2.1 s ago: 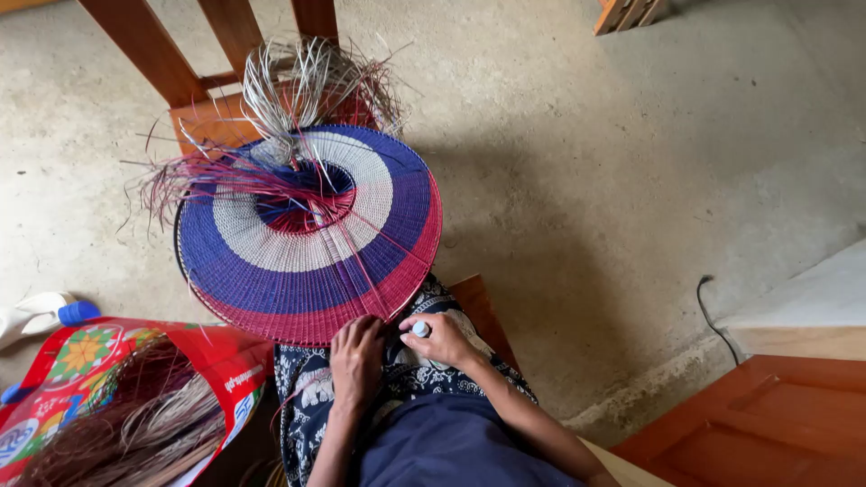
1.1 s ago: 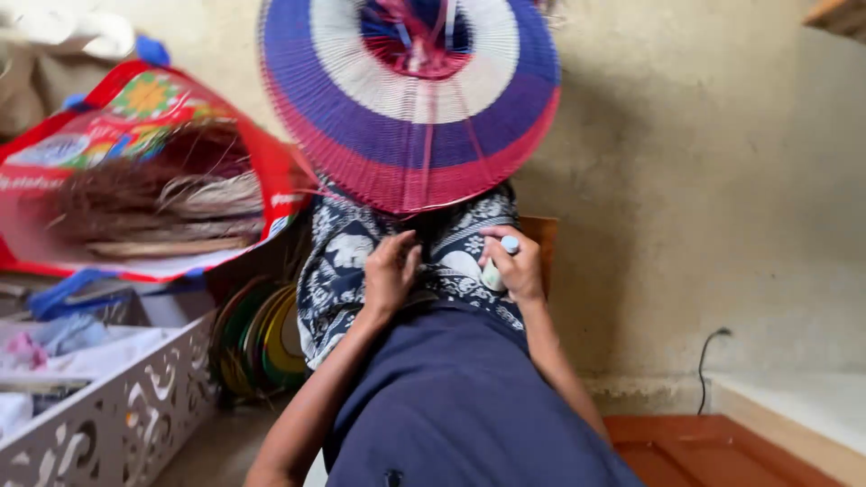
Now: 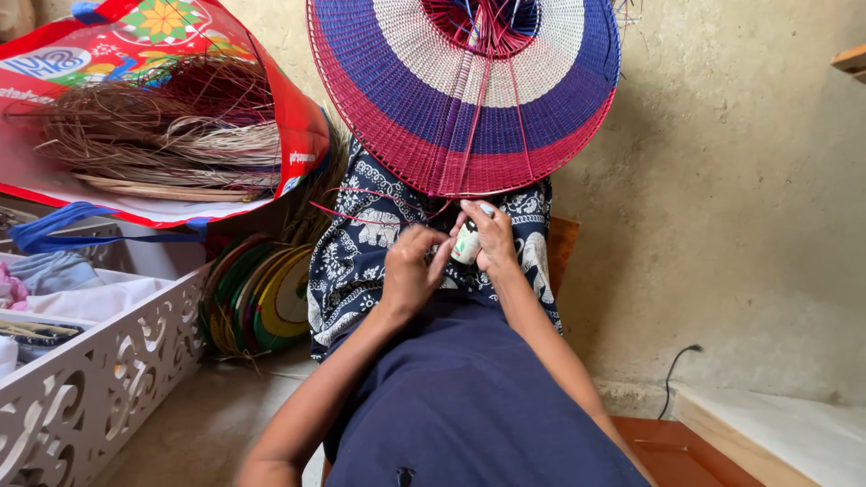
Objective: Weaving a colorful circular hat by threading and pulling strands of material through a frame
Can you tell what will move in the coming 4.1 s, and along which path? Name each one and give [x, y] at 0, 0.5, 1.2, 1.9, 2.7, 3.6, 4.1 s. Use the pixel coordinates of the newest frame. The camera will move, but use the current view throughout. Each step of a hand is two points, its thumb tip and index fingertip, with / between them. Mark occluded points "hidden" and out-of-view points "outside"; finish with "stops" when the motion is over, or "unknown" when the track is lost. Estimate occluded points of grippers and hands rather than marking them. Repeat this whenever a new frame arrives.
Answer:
pink weaving strand: [365, 221] [343, 202] [340, 218] [355, 213] [357, 204] stops
left hand: [453, 241]/[447, 245] [446, 208]/[442, 210] [453, 201]/[448, 207] [460, 202]/[454, 207] [444, 204]/[440, 204] [445, 198]/[436, 192] [447, 210]/[435, 199]

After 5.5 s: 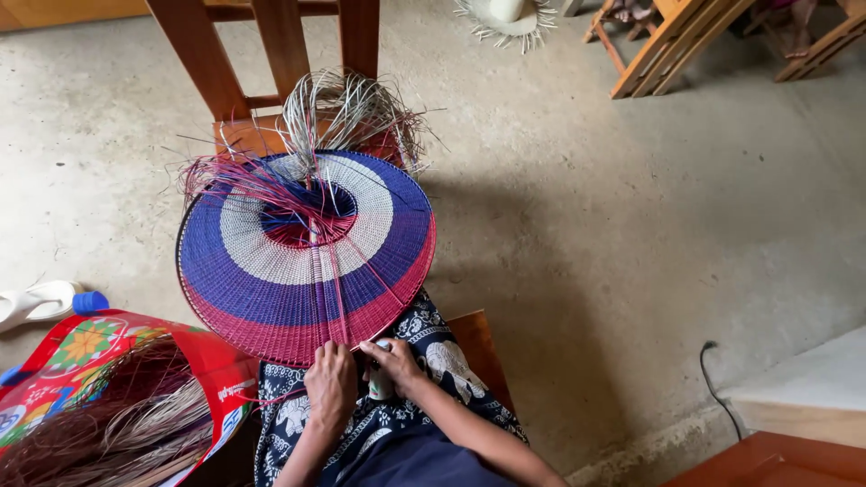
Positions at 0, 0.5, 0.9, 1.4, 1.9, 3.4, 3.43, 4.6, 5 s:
round striped woven hat: [306, 256] [307, 254] [309, 254] [308, 254] [307, 253] [325, 241] [325, 241] [332, 234] [334, 232]
small white-capped bottle: [380, 376] [381, 376] [382, 376] [382, 377] [382, 376] [407, 356] stops
pink weaving strand: [277, 399] [277, 400] [276, 400] [273, 400] [278, 400] [276, 434] [277, 434] [280, 403] [286, 399]
left hand: [349, 364]/[340, 355] [354, 359]/[343, 348] [347, 354]/[345, 367] [349, 355]/[342, 357] [351, 359]/[344, 354] [357, 364]/[351, 347] [358, 358]/[352, 346] [368, 338]/[368, 338] [375, 333]/[374, 334]
right hand: [359, 343]/[363, 351] [362, 343]/[363, 354] [362, 343]/[364, 352] [361, 343]/[364, 352] [361, 344]/[364, 352] [392, 324]/[394, 329] [390, 327]/[392, 330] [391, 334]/[392, 333] [394, 334]/[397, 333]

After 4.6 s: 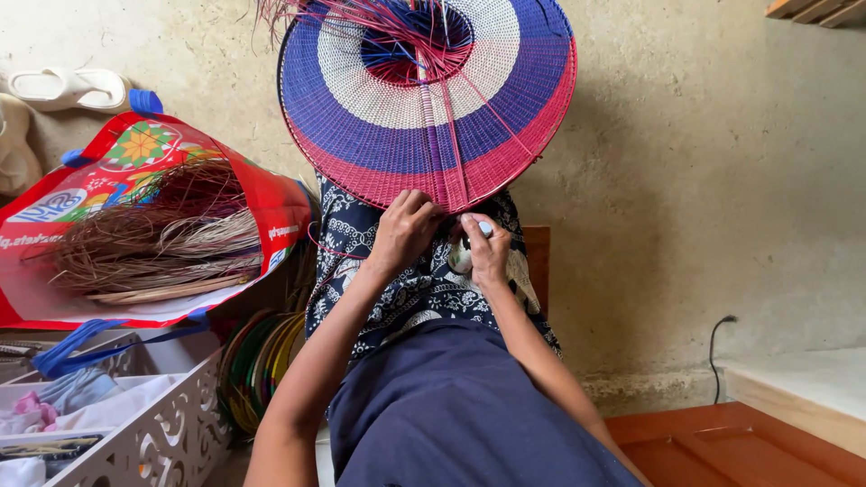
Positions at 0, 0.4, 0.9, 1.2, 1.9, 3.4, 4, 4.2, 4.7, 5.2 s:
round striped woven hat: [428, 84] [431, 81] [430, 78] [422, 89] [408, 109] [404, 110] [414, 110] [409, 107] [401, 97] [391, 100]
small white-capped bottle: [470, 248] [478, 247] [482, 244] [491, 241] [468, 235] [470, 222] [479, 216] [477, 215] [488, 229] [498, 243]
pink weaving strand: [338, 253] [345, 251] [347, 254] [350, 260] [334, 255] [342, 265] [352, 278] [346, 279] [343, 276] [335, 276]
left hand: [437, 214]/[438, 214] [446, 211]/[447, 212] [447, 211]/[447, 212] [446, 221]/[443, 223] [440, 254]/[442, 229] [456, 235]/[449, 231] [472, 249]/[469, 248] [469, 219]/[469, 229] [481, 212]/[481, 212] [478, 202]/[480, 206]
right hand: [460, 216]/[461, 216] [465, 218]/[468, 218] [469, 214]/[473, 213] [478, 211]/[483, 207] [451, 230]/[450, 227] [455, 226]/[448, 219] [464, 229]/[453, 222] [462, 226]/[453, 222] [466, 218]/[473, 217] [469, 228]/[470, 219]

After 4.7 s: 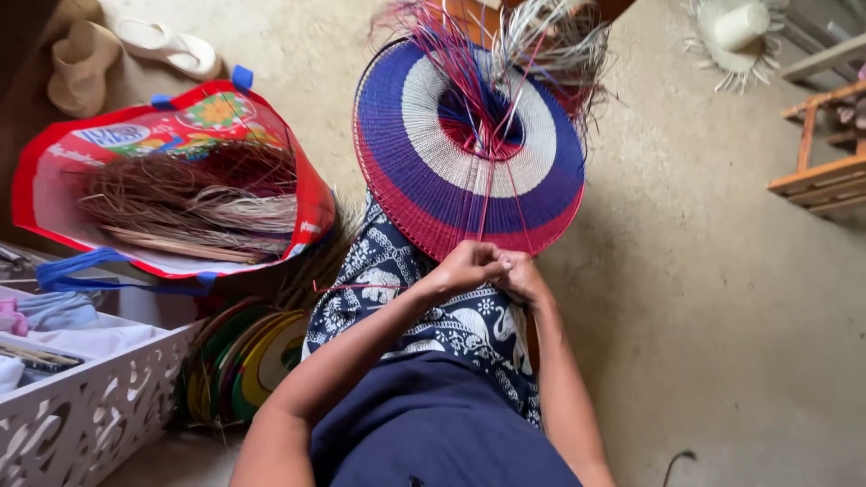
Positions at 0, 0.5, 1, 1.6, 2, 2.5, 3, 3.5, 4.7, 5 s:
small white-capped bottle: [509, 286] [514, 302] [511, 290] [506, 276] [503, 267] [505, 268] [504, 267] [504, 269] [497, 327] [529, 362]
pink weaving strand: [365, 285] [366, 281] [364, 275] [357, 275] [371, 270] [394, 253] [389, 296] [383, 258] [481, 296] [501, 313]
left hand: [510, 268]/[509, 268] [517, 257]/[517, 261] [519, 251]/[531, 236] [495, 233]/[515, 246] [470, 289]/[455, 266] [467, 282]/[459, 272] [462, 272]/[462, 272] [467, 274]/[469, 272] [465, 269]/[463, 270] [477, 279]/[474, 281]
right hand: [487, 271]/[493, 272] [491, 280]/[495, 272] [485, 277]/[481, 264] [492, 256]/[476, 258] [478, 260]/[479, 253] [480, 261]/[482, 256] [483, 252]/[482, 251] [481, 249]/[484, 251] [482, 330]/[483, 325] [517, 363]/[515, 355]

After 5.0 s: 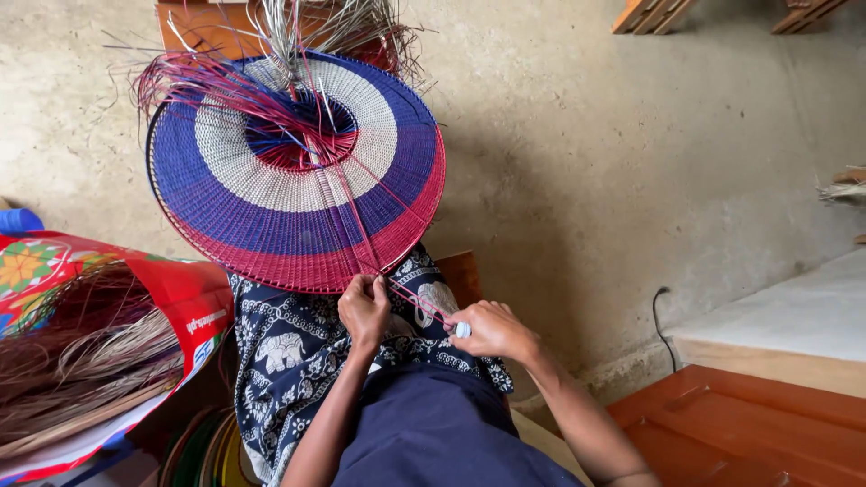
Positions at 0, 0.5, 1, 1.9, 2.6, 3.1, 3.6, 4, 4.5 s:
round striped woven hat: [296, 172] [300, 173] [305, 183] [316, 196] [315, 193] [310, 193] [311, 192] [277, 195] [277, 195]
small white-capped bottle: [461, 330] [479, 349] [505, 371] [403, 281] [391, 267] [381, 273] [373, 275] [357, 259] [147, 372]
pink weaving strand: [417, 300] [426, 309] [434, 327] [297, 297] [292, 294] [286, 294] [275, 296] hidden hidden
left hand: [380, 280]/[379, 284] [378, 283]/[378, 286] [379, 281]/[377, 286] [380, 306]/[376, 307] [382, 288]/[382, 284] [372, 288]/[376, 290] [370, 287]/[374, 287] [377, 336]/[373, 317] [168, 350]/[164, 363]
right hand: [451, 339]/[448, 331] [472, 354]/[468, 350] [491, 381]/[481, 377] [387, 282]/[387, 276] [383, 276]/[383, 273] [377, 285]/[367, 281] [369, 286]/[369, 281] [319, 246]/[327, 257] [274, 305]/[271, 289]

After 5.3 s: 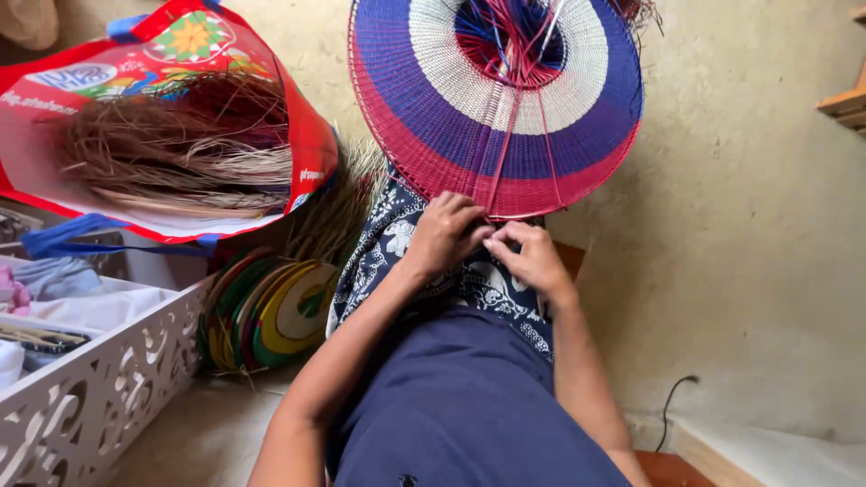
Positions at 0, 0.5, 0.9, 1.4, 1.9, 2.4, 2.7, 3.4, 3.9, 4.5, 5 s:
pink weaving strand: [487, 227] [470, 216] [435, 258] [415, 205] [391, 292] [469, 222] [377, 183] stops
pink weaving strand: [503, 152] [503, 152] [503, 152] [503, 152] [504, 149] [554, 159] [538, 162] [645, 262] [541, 147] [541, 155] [542, 162]
left hand: [490, 229]/[485, 214] [473, 207]/[470, 205] [472, 215]/[472, 211] [474, 211]/[469, 209] [476, 211]/[471, 194] [456, 228]/[475, 170] [520, 177]/[520, 168] [512, 143]/[509, 153] [541, 172]/[539, 178] [511, 118]/[511, 120] [531, 215]/[518, 205]
right hand: [488, 244]/[491, 245] [503, 241]/[487, 239] [485, 234]/[481, 222] [484, 231]/[487, 218] [479, 226]/[476, 229] [567, 201]/[560, 196] [544, 200]/[534, 210] [731, 296]/[724, 305] [540, 185]/[533, 186] [693, 232]/[697, 232] [531, 214]/[540, 208]

